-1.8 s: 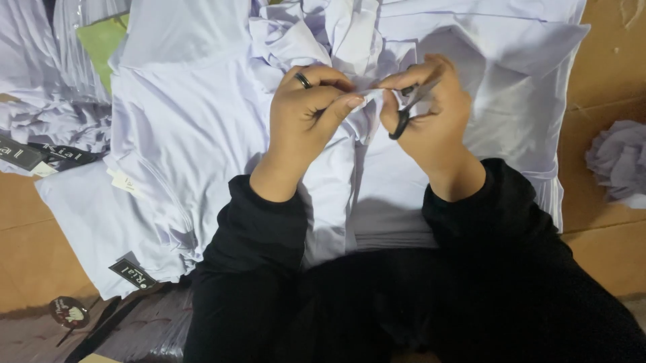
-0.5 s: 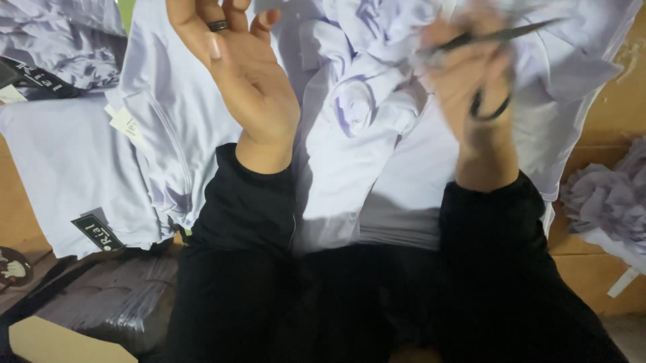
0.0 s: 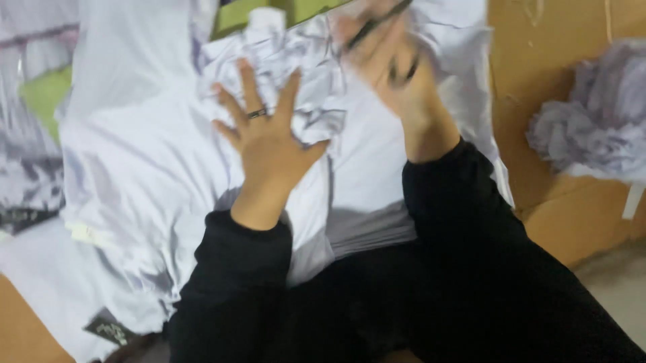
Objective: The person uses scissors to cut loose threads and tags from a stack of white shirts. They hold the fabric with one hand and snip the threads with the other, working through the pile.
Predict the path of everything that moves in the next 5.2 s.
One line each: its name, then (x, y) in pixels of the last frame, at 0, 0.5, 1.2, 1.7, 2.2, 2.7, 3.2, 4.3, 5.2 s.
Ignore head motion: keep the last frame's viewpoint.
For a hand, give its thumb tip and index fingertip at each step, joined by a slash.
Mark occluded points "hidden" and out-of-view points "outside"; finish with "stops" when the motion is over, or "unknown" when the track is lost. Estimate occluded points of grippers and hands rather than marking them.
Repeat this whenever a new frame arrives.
black-handled scissors: (389, 35) (400, 39) (523, 160) (500, 162) (520, 213) (582, 181) outside (506, 173) (511, 163)
stack of white shirts: (313, 141) (331, 167) (314, 219) (304, 148) (273, 240) (270, 256) (291, 208) (295, 199) (293, 202)
green board: (273, 12) (273, 12) (273, 12) (273, 12) (283, 162) (303, 147) (316, 131) (295, 147) (294, 154)
left hand: (330, 142)/(300, 69) (323, 129)/(306, 88) (110, 354)/outside outside (155, 321)/(167, 295) outside/(158, 336) (160, 352)/(171, 320) (201, 295)/(181, 271) (151, 271)/(165, 249)
right hand: (408, 48)/(373, 18) (406, 35)/(366, 18) (515, 155)/(515, 145) (484, 182)/(479, 153) (492, 216)/(484, 194) (555, 167)/(540, 142) (609, 107)/(595, 112) (487, 166)/(493, 152) (494, 157)/(499, 150)

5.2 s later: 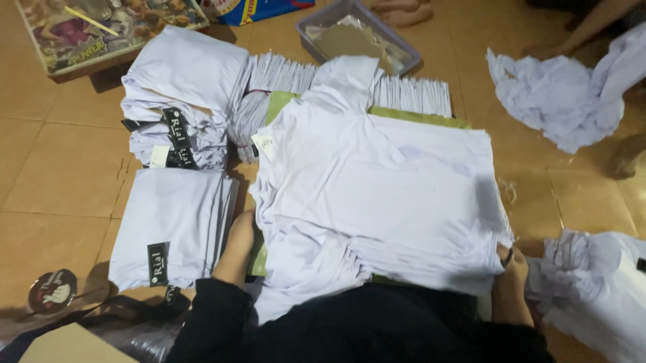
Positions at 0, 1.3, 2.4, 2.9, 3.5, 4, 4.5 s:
black-handled scissors: (508, 255) (331, 179) (319, 139) (313, 171) (311, 171) (323, 157) (312, 177)
stack of white shirts: (373, 197) (310, 132) (346, 149) (339, 149) (336, 150) stops
green board: (365, 194) (277, 142) stops
left hand: (254, 212)/(260, 211) (265, 143)/(265, 135) (283, 171)/(284, 168) (277, 168)/(281, 167) (278, 167)/(282, 166) (282, 170)/(282, 167) (273, 166)/(278, 169)
right hand: (496, 244)/(499, 247) (316, 183)/(317, 175) (317, 150)/(316, 138) (321, 174)/(313, 166) (317, 172)/(311, 168) (322, 168)/(317, 149) (319, 179)/(314, 170)

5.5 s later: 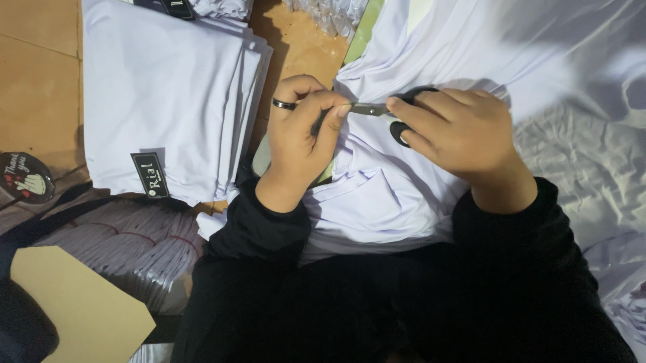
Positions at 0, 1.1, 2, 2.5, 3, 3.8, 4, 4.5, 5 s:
black-handled scissors: (389, 111) (406, 130) (409, 133) (429, 127) (432, 117) (377, 166) (380, 162) (374, 175) (362, 164)
stack of white shirts: (495, 126) (496, 126) (497, 128) (500, 128) (539, 133) (508, 162) (508, 164) (504, 171) (508, 176)
left hand: (339, 105)/(344, 101) (365, 119)/(375, 107) (359, 116)/(345, 110) (372, 112)/(379, 95) (351, 112)/(353, 110) (332, 130)/(335, 131) (333, 135)/(336, 136) (318, 133)/(320, 134) (323, 138)/(323, 140)
right hand: (402, 114)/(394, 104) (409, 99)/(395, 113) (384, 137)/(390, 122) (396, 130)/(403, 112) (396, 127)/(401, 108) (392, 174)/(358, 169) (392, 169)/(359, 162) (383, 189)/(355, 175) (369, 181)/(351, 164)

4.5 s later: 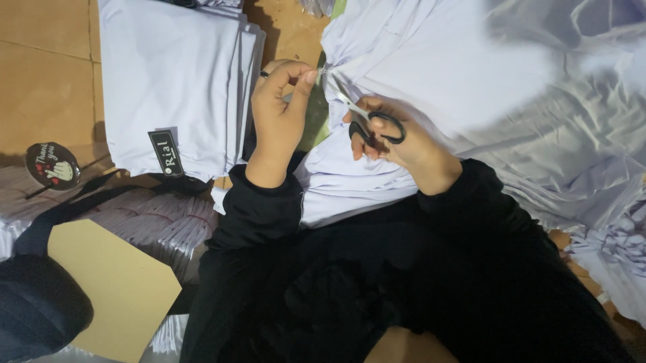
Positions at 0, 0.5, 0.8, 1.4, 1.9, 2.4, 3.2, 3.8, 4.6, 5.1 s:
black-handled scissors: (364, 114) (353, 106) (366, 99) (412, 119) (411, 104) (384, 115) (375, 91) (368, 92) (390, 71) (364, 95)
stack of white shirts: (474, 91) (478, 95) (493, 96) (533, 134) (519, 95) (486, 78) (461, 66) (456, 66) (468, 67) (460, 67)
left hand: (311, 73)/(313, 77) (316, 77)/(316, 83) (278, 69)/(286, 80) (348, 89)/(341, 56) (352, 54)/(341, 21) (348, 47)/(348, 35) (321, 50)/(325, 49) (315, 46)/(318, 46) (339, 66)/(332, 51) (316, 50)/(319, 55)
right hand: (373, 121)/(348, 120) (360, 117)/(344, 112) (376, 101)/(349, 103) (426, 122)/(394, 111) (427, 104)/(394, 95) (401, 121)/(369, 110) (389, 104)/(360, 92) (379, 101)/(355, 98) (414, 75)/(374, 77) (377, 105)/(355, 102)

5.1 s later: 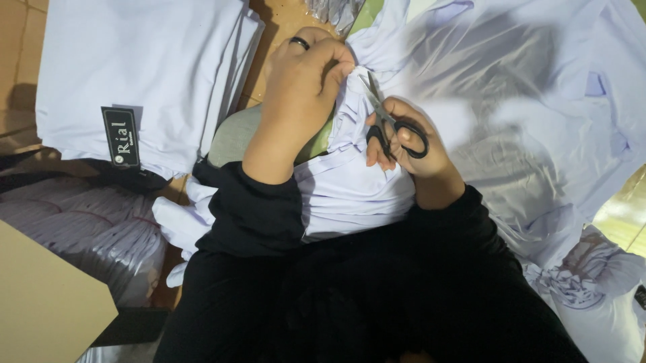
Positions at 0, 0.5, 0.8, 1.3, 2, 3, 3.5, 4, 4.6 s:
black-handled scissors: (387, 120) (384, 116) (385, 114) (381, 113) (384, 116) (457, 92) (386, 116) (390, 114) (474, 85)
stack of white shirts: (485, 111) (487, 113) (488, 114) (488, 115) (486, 115) (492, 116) (498, 117) (498, 118) (517, 120)
left hand: (346, 62)/(348, 69) (350, 63)/(350, 68) (348, 62)/(348, 65) (344, 64)/(350, 71) (350, 68)/(353, 77) (346, 61)/(344, 68) (361, 62)/(354, 72) (343, 59)/(349, 75) (414, 76)/(425, 63)
right hand: (403, 134)/(371, 124) (396, 125)/(368, 119) (396, 123)/(369, 118) (388, 125)/(371, 113) (395, 126)/(371, 118) (483, 101)/(449, 74) (401, 128)/(367, 120) (404, 127)/(370, 117) (498, 95)/(462, 69)

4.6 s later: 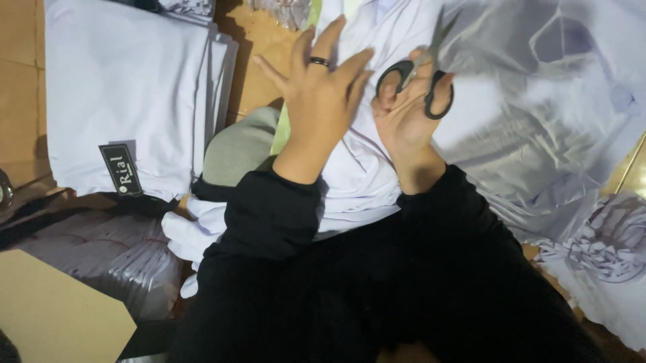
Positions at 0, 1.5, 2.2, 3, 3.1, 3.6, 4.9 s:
black-handled scissors: (426, 69) (370, 102) (349, 110) (414, 74) (422, 71) (432, 67) (402, 73)
stack of white shirts: (474, 96) (447, 98) (449, 97) (467, 100) (468, 101) (483, 96) (449, 100)
left hand: (365, 70)/(372, 56) (308, 76)/(311, 76) (309, 75)/(307, 80) (305, 86)/(291, 74) (336, 104)/(317, 84) (318, 78)/(320, 70) (300, 73)/(302, 69)
right hand: (451, 74)/(412, 54) (399, 102)/(355, 115) (366, 110)/(336, 120) (447, 84)/(395, 75) (455, 80)/(404, 70) (464, 79)/(416, 61) (432, 89)/(387, 62)

